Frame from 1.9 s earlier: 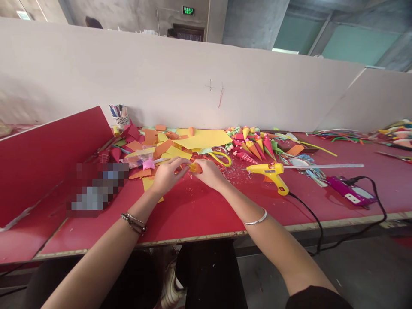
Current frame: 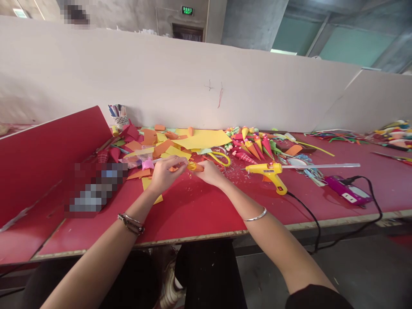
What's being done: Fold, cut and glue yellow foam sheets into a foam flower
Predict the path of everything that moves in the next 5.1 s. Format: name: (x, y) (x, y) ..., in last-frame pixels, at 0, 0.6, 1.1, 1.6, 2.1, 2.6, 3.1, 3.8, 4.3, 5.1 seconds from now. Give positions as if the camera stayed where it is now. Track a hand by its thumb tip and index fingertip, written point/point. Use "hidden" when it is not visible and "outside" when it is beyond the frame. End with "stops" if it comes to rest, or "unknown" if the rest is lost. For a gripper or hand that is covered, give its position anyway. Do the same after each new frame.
orange foam cone with yellow petals: (196, 167) (197, 174) (198, 178) (201, 184) (196, 165) (197, 168) (188, 158) (194, 173) stops
thin wooden stick: (186, 164) (190, 167) (196, 170) (199, 171) hidden hidden hidden hidden hidden (201, 172)
clear plastic bag of pink clay: (147, 161) (147, 161) (147, 161) (147, 161) (147, 161) (147, 161) (147, 161) (147, 161) (147, 161) (183, 158)
left hand: (185, 165)/(188, 166) (188, 168)/(191, 168) (192, 173)/(194, 173) (195, 179)/(199, 180) (201, 176)/(196, 159) (200, 173)/(199, 161) (194, 166)/(193, 163) (163, 161)/(156, 152) (151, 162)/(143, 149) (183, 164)/(185, 150)
right hand: (192, 172)/(200, 176) (191, 186)/(198, 185) (196, 195)/(207, 189) (199, 202)/(206, 197) (187, 171)/(187, 167) (187, 170)/(188, 170) (188, 171)/(189, 175) (197, 178)/(205, 178) (194, 165)/(199, 171) (200, 157)/(191, 155)

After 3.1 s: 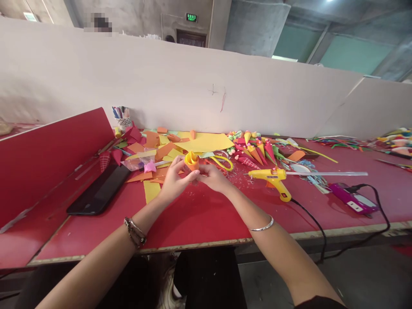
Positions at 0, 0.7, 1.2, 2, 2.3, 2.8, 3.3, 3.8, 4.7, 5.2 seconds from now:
orange foam cone with yellow petals: (192, 162) (197, 177) (199, 179) stops
clear plastic bag of pink clay: (149, 166) (149, 164) (149, 163) (186, 162) (189, 164) stops
left hand: (198, 170)/(196, 167) (165, 164)/(158, 155) (153, 165)/(145, 152) (186, 167)/(188, 153) (186, 166)/(190, 154) (187, 162)/(185, 176) (186, 161)/(187, 172) (184, 158)/(190, 166) (186, 158)/(196, 158) (184, 157)/(191, 159)
right hand: (192, 175)/(192, 179) (199, 183)/(207, 182) (197, 169)/(202, 175) (203, 161)/(194, 159) (200, 163)/(192, 160) (197, 165)/(189, 167) (195, 167)/(190, 166) (193, 167)/(188, 169) (191, 174)/(180, 169) (193, 174)/(188, 173)

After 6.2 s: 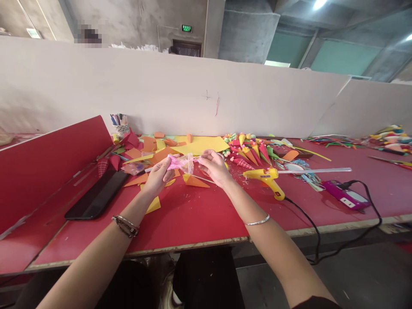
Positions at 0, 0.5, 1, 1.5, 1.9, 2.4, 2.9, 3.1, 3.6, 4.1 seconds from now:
clear plastic bag of pink clay: (181, 163) (181, 163) (181, 164) (179, 162) (168, 160) (168, 162) (169, 163) (165, 165) stops
small pink clay ball: (198, 159) hidden hidden hidden hidden hidden hidden (210, 160) (210, 163) (203, 161)
left hand: (172, 158)/(180, 157) (172, 158)/(181, 157) (172, 159)/(181, 159) (170, 158)/(178, 158) (160, 156)/(166, 160) (164, 159)/(169, 160) (164, 159)/(170, 161) (166, 164)/(166, 166) (165, 165)/(155, 150) (167, 163)/(163, 152)
right hand: (201, 158)/(203, 155) (196, 165)/(193, 161) (195, 162)/(194, 164) (203, 157)/(202, 160) (204, 156)/(204, 161) (205, 155)/(208, 163) (206, 163)/(207, 159) (208, 158)/(208, 158) (207, 153)/(204, 162) (205, 155)/(204, 163)

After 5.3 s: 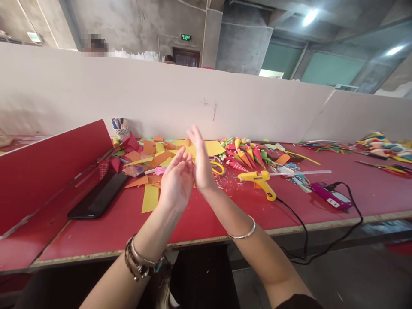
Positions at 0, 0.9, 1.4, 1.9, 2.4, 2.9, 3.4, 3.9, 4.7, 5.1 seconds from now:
orange foam cone with yellow petals: (192, 182) (192, 182) (192, 182) (192, 182) (192, 182) (192, 182) (192, 182) (192, 182) (188, 170) (183, 170)
left hand: (186, 162)/(183, 145) (207, 181)/(211, 165) (209, 188)/(212, 172) (183, 165)/(188, 155) (176, 164)/(184, 152) (174, 166)/(189, 157) (169, 165)/(189, 160) (149, 144)/(165, 141) (163, 155)/(170, 156) (190, 173)/(191, 169)
right hand: (202, 143)/(198, 123) (203, 139)/(213, 106) (185, 148)/(201, 107) (184, 153)/(177, 125) (160, 179)/(161, 144) (167, 177)/(165, 153) (164, 180)/(160, 156) (193, 165)/(185, 165) (189, 176)/(189, 176) (186, 176)/(182, 170)

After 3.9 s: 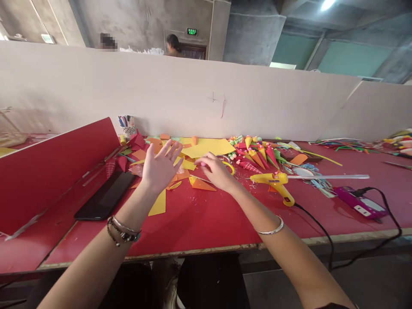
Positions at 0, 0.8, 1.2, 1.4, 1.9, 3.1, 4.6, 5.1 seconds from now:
orange foam cone with yellow petals: (201, 184) (197, 171) (192, 171) (186, 165) (191, 174) (191, 173) (189, 170) (188, 167)
small pink clay ball: hidden hidden hidden hidden (204, 164) (199, 163) (195, 162) (191, 157)
left hand: (155, 142)/(173, 139) (170, 154)/(178, 155) (199, 173)/(201, 169) (195, 169)/(194, 166) (201, 178)/(194, 178) (199, 174)/(195, 176) (197, 170)/(192, 181) (195, 169)/(193, 175)
right hand: (203, 165)/(193, 165) (197, 177)/(198, 176) (194, 177)/(190, 170) (199, 171)/(194, 166) (205, 165)/(203, 161) (208, 163)/(201, 155) (200, 175)/(199, 152) (199, 175)/(200, 153)

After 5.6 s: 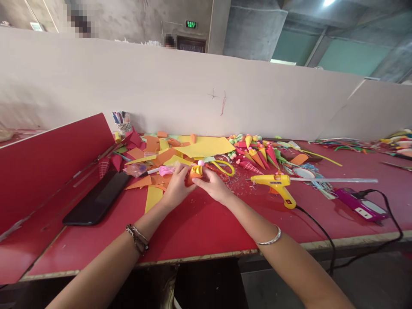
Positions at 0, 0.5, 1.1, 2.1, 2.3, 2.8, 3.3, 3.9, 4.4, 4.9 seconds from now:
orange foam cone with yellow petals: (195, 174) (202, 177) (205, 185) stops
clear plastic bag of pink clay: (167, 171) (172, 171) (187, 168) (193, 174) (193, 174) (190, 174) (192, 178) (192, 178) (186, 170) (173, 175)
small pink clay ball: (201, 163) (192, 170) hidden hidden hidden hidden hidden hidden (191, 176) (191, 176)
left hand: (198, 180)/(197, 172) (171, 173)/(173, 166) (188, 173)/(186, 164) (194, 178)/(194, 166) (195, 179)/(194, 167) (185, 166)/(188, 162) (188, 167)/(193, 166) (187, 165)/(192, 168) (178, 162)/(182, 163) (167, 168)/(164, 165)
right hand: (193, 179)/(190, 168) (197, 183)/(201, 178) (202, 171)/(196, 164) (202, 176)/(196, 173) (201, 176)/(193, 171) (197, 179)/(188, 180) (192, 187)/(182, 181) (200, 174)/(194, 179) (212, 162)/(211, 169) (211, 163)/(207, 166)

